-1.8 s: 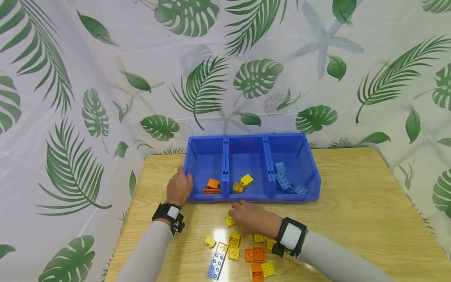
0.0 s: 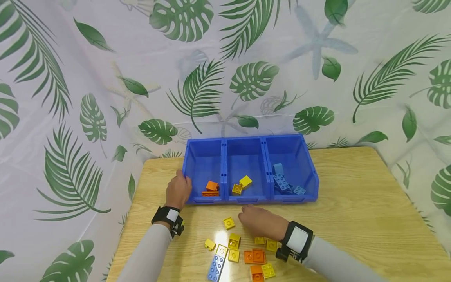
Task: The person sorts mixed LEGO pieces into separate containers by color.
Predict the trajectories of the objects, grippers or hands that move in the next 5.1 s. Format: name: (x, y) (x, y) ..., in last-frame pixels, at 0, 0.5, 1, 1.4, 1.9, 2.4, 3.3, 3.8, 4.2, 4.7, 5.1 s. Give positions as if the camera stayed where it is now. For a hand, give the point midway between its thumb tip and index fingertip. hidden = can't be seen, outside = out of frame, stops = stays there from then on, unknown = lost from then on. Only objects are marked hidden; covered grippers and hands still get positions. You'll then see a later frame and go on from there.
right hand: (253, 219) (253, 197) (249, 181) (248, 175) (245, 178) (245, 178) (245, 176) (249, 199) (262, 222) (272, 235) (271, 233)

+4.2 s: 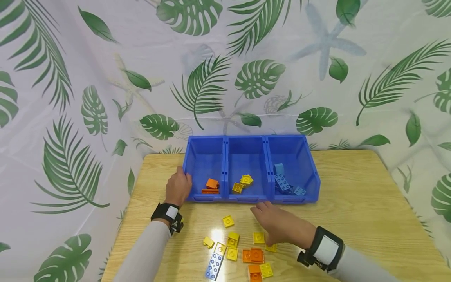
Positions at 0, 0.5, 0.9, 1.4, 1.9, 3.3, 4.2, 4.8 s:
right hand: (263, 221) (272, 235) (271, 232) (275, 233) (270, 200) (243, 174) stops

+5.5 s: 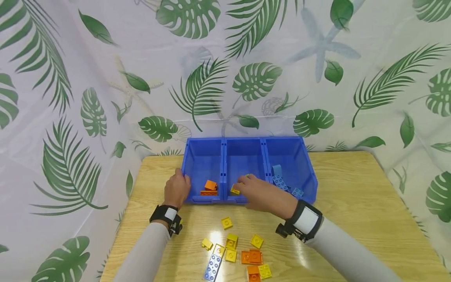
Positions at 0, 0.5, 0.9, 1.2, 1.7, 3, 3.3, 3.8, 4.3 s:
orange rectangular LEGO plate: (249, 257) (249, 257) (249, 257) hidden hidden (234, 215) (224, 209) (213, 196) (209, 194)
orange square LEGO brick: (255, 256) (255, 256) hidden hidden hidden hidden hidden (217, 195) (213, 194)
right hand: (246, 193) (256, 232) (253, 247) (250, 250) (251, 250) (237, 210) (228, 205) (218, 193) (213, 192)

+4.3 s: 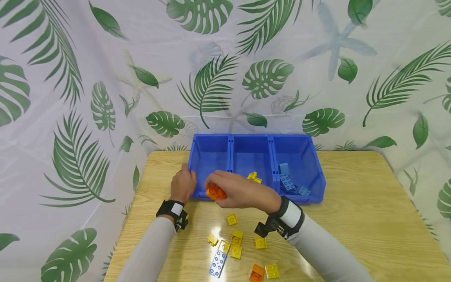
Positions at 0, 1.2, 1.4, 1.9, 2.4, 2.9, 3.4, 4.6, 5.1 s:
orange rectangular LEGO plate: (216, 193) (207, 182) (205, 178) (200, 174) (200, 176) (203, 179) (206, 182) stops
orange square LEGO brick: (219, 192) (179, 241) stops
right hand: (220, 190) (213, 181) (212, 177) (209, 172) (211, 175) (211, 178) (214, 167) (248, 215) (253, 213)

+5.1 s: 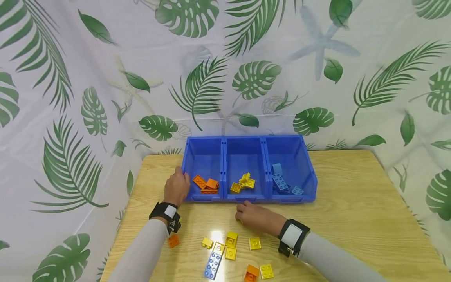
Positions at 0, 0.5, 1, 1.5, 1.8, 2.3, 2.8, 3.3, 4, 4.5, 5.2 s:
right hand: (246, 212) (249, 210) (242, 175) (236, 164) (238, 167) (241, 172) (239, 174) (240, 170) (240, 209) (252, 229) (256, 236)

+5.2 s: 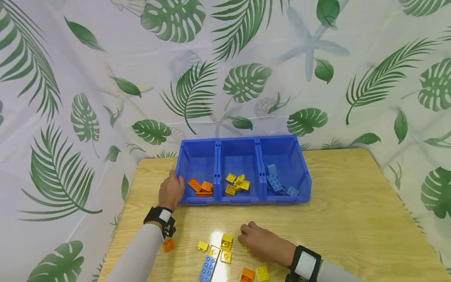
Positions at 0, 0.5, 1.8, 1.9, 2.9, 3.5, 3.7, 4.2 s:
yellow square LEGO piece: (247, 249) hidden hidden hidden hidden hidden hidden (230, 177)
right hand: (250, 239) (252, 234) (243, 181) (242, 179) (233, 170) (235, 177) (235, 177) (240, 176)

